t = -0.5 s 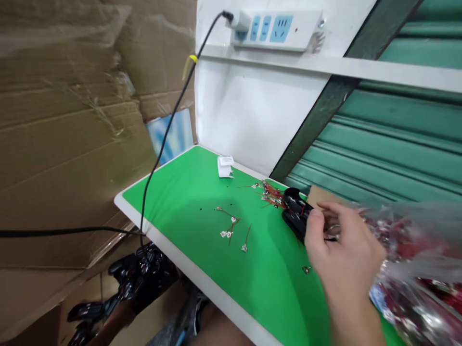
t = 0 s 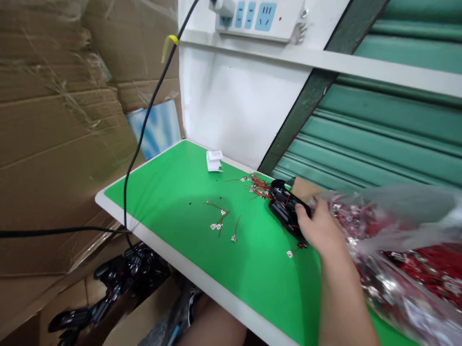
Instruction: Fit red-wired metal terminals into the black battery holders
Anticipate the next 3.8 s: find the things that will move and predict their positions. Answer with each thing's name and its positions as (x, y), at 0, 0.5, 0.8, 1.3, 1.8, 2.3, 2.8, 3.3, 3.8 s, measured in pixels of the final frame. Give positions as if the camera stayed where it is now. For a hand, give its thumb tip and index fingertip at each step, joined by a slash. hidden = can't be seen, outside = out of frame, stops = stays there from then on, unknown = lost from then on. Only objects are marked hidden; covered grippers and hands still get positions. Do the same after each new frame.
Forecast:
black battery holder: (290, 199) (293, 198) (316, 184) (294, 206) (294, 189) (294, 189) (291, 190) stops
right hand: (297, 205)/(310, 197) (301, 204)/(301, 199) (318, 193)/(320, 186) (305, 191)/(306, 185) (305, 192)/(304, 191) (302, 194)/(301, 191) (291, 199)/(305, 182) (294, 199)/(311, 186) (294, 198)/(312, 187)

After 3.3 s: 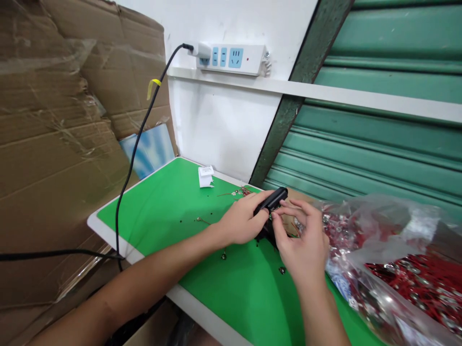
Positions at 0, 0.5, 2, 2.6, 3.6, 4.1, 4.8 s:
black battery holder: (271, 204) (271, 204) (272, 206) (275, 208) (277, 207) (269, 208) (266, 212)
left hand: (267, 211)/(281, 194) (267, 211)/(281, 194) (267, 215)/(279, 194) (268, 210)/(277, 204) (270, 211)/(277, 207) (264, 202)/(269, 203) (264, 212)/(276, 206)
right hand: (275, 212)/(288, 199) (275, 211)/(290, 200) (272, 216)/(280, 210) (276, 211)/(296, 186) (269, 212)/(291, 189) (275, 209)/(294, 188) (275, 209)/(271, 204)

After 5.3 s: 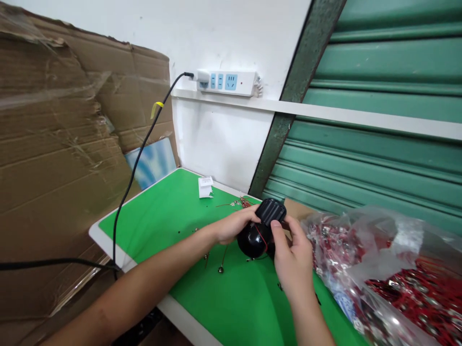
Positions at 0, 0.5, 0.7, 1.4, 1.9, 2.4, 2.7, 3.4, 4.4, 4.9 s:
black battery holder: (263, 224) (237, 185) (232, 184) (236, 192) (248, 215) (247, 220) (248, 222) (249, 223) (254, 225) (260, 217)
red-wired metal terminal: (222, 262) (222, 262) (220, 263) (236, 238) (260, 220) (258, 227) (254, 224) (256, 226) (257, 228) hidden
left hand: (262, 224)/(275, 216) (237, 185)/(241, 177) (230, 182)/(234, 177) (235, 187)/(236, 183) (249, 202)/(252, 214) (255, 199)/(255, 219) (257, 202)/(256, 221) (261, 205)/(259, 223) (263, 205)/(263, 223) (259, 214)/(262, 219)
right hand: (272, 220)/(269, 215) (254, 230)/(251, 225) (229, 255)/(220, 250) (240, 235)/(238, 242) (265, 225)/(261, 220) (262, 228)/(258, 223) (262, 228)/(256, 223) (261, 231)/(255, 226) (262, 227)/(260, 228) (264, 227)/(264, 227)

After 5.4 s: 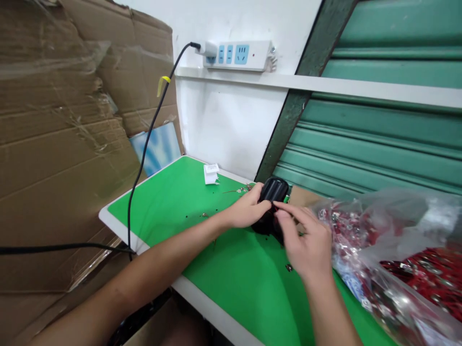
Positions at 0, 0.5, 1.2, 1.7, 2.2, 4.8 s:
left hand: (270, 201)/(270, 196) (277, 207)/(274, 194) (275, 209)/(277, 191) (278, 208)/(278, 191) (279, 212)/(278, 194) unknown
right hand: (283, 209)/(273, 204) (277, 207)/(289, 183) (277, 206)/(288, 184) (278, 206)/(292, 185) (278, 206)/(290, 186) (262, 217)/(263, 199)

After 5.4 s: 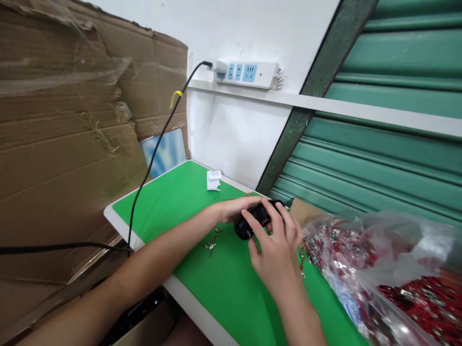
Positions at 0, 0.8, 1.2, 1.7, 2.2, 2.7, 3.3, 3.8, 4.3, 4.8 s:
black battery holder: (258, 217) (265, 220) (273, 225) (273, 221) (273, 212) (273, 213) (273, 214) (276, 214) (274, 217) (275, 221)
left hand: (268, 199)/(272, 219) (264, 205)/(279, 213) (267, 226)/(284, 212) (272, 223)/(278, 202) (269, 222)/(282, 204) (270, 223)/(283, 205) (270, 222)/(280, 205) (272, 227)/(281, 206) (273, 223)/(284, 204) (274, 220)/(286, 203)
right hand: (256, 233)/(244, 211) (280, 216)/(288, 211) (286, 216)/(293, 210) (283, 218)/(281, 215) (275, 222)/(291, 200) (277, 223)/(295, 201) (276, 223)/(291, 208) (275, 224)/(286, 209) (276, 224)/(284, 215) (276, 219)/(289, 201)

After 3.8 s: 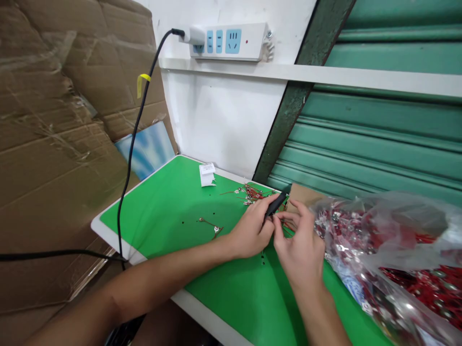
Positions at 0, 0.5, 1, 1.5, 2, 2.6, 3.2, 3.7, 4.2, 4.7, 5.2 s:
black battery holder: (276, 206) (274, 209) (276, 214) (275, 213) (278, 213) (248, 190) (249, 196) (257, 203) (254, 202) (254, 208) (256, 213)
red-wired metal terminal: hidden hidden hidden hidden hidden hidden (284, 218) (284, 219) (276, 210) (275, 211) (269, 216)
left hand: (272, 219)/(280, 196) (274, 217)/(283, 194) (274, 214)/(286, 193) (273, 219)/(284, 190) (272, 222)/(284, 195) (247, 186)/(261, 185) (250, 193)/(251, 181) (256, 199)/(271, 203) (246, 197)/(274, 202) (245, 199)/(275, 208) (256, 202)/(264, 212)
right hand: (276, 217)/(287, 200) (277, 216)/(285, 207) (277, 212)/(289, 190) (272, 213)/(287, 190) (270, 215)/(286, 193) (295, 214)/(293, 211) (286, 221)/(286, 228) (283, 213)/(284, 217) (276, 214)/(278, 204) (277, 213)/(274, 212) (273, 215)/(271, 216)

